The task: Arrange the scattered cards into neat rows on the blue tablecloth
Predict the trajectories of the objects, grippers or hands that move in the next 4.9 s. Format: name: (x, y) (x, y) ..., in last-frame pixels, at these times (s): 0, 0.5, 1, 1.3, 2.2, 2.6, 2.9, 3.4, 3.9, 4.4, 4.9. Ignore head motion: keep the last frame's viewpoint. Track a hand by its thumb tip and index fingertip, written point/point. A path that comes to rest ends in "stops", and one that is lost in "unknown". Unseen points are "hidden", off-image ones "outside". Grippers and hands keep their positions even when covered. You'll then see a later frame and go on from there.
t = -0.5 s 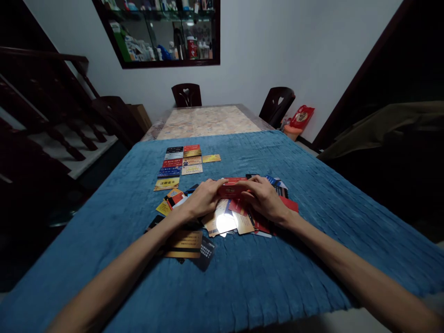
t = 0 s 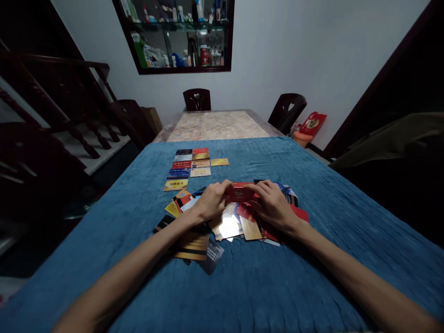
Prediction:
red card with gold emblem: (240, 193) (237, 190) (225, 181) (211, 177) (200, 181) stops
left hand: (224, 197)/(233, 192) (223, 193)/(231, 184) (213, 187)/(219, 174) (202, 185)/(208, 169) (192, 186)/(194, 183) (193, 188)/(194, 186) (193, 188)/(195, 186) (193, 187)/(195, 186) (193, 185)/(195, 186) (205, 196)/(203, 195) (203, 199)/(203, 197)
right hand: (248, 199)/(243, 188) (247, 196)/(243, 183) (234, 188)/(231, 174) (220, 185)/(216, 170) (207, 186)/(206, 176) (207, 186)/(208, 181) (207, 186)/(208, 181) (206, 187)/(208, 181) (206, 186)/(209, 182) (211, 189)/(215, 189) (211, 197)/(212, 190)

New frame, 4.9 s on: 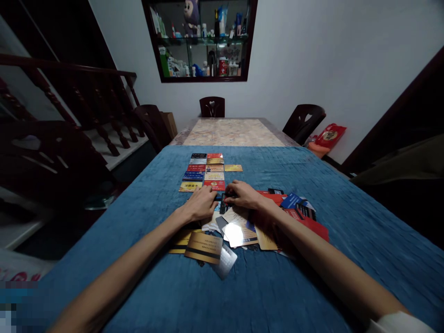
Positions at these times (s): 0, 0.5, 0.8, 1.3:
left hand: (217, 202)/(216, 201) (216, 211)/(215, 209) (215, 208)/(218, 207) (213, 212)/(213, 205)
right hand: (224, 201)/(226, 195) (225, 214)/(222, 203) (227, 208)/(223, 205) (224, 206)/(219, 204)

